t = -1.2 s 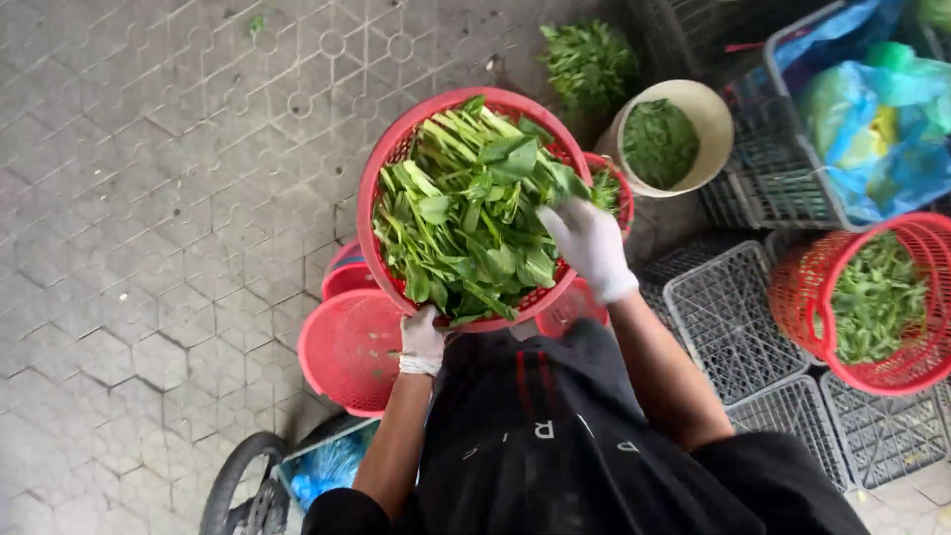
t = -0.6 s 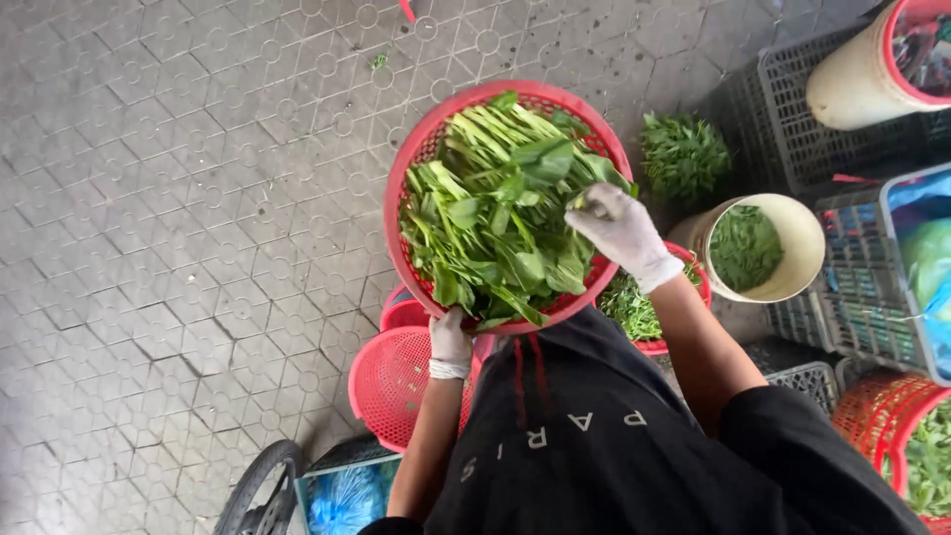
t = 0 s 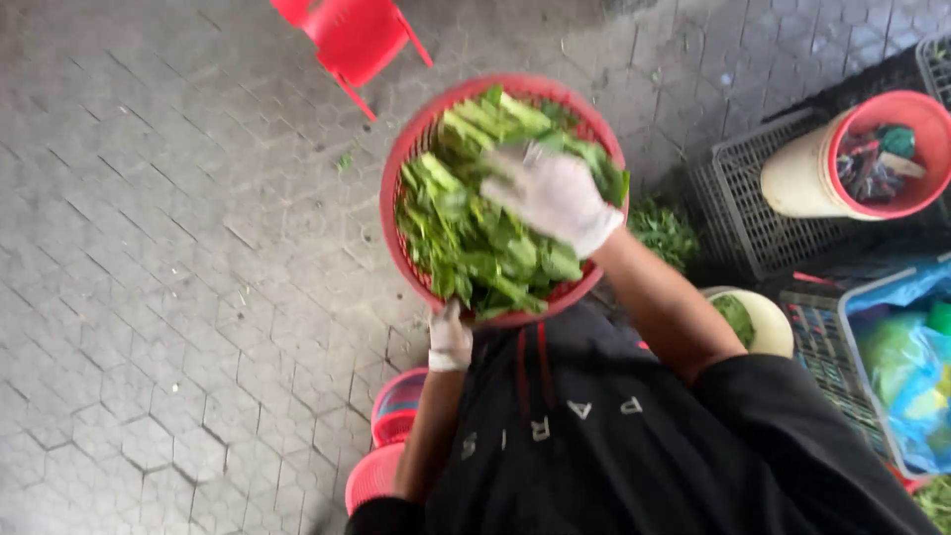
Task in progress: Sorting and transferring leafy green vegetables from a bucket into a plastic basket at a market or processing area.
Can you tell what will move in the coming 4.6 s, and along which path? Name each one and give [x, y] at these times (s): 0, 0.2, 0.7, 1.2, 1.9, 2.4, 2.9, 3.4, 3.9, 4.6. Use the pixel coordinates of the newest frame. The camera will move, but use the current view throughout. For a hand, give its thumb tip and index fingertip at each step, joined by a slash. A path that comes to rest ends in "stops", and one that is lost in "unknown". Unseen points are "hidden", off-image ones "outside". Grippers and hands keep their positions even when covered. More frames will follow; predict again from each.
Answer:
red plastic basket of leafy greens: [504, 201] [527, 143] [619, 2] outside outside outside outside outside outside outside
left hand: [458, 321]/[462, 320] [462, 265]/[469, 267] [529, 77]/[521, 75] outside outside outside outside outside outside outside
right hand: [485, 190]/[487, 164] [527, 96]/[541, 75] outside outside outside outside outside outside outside outside

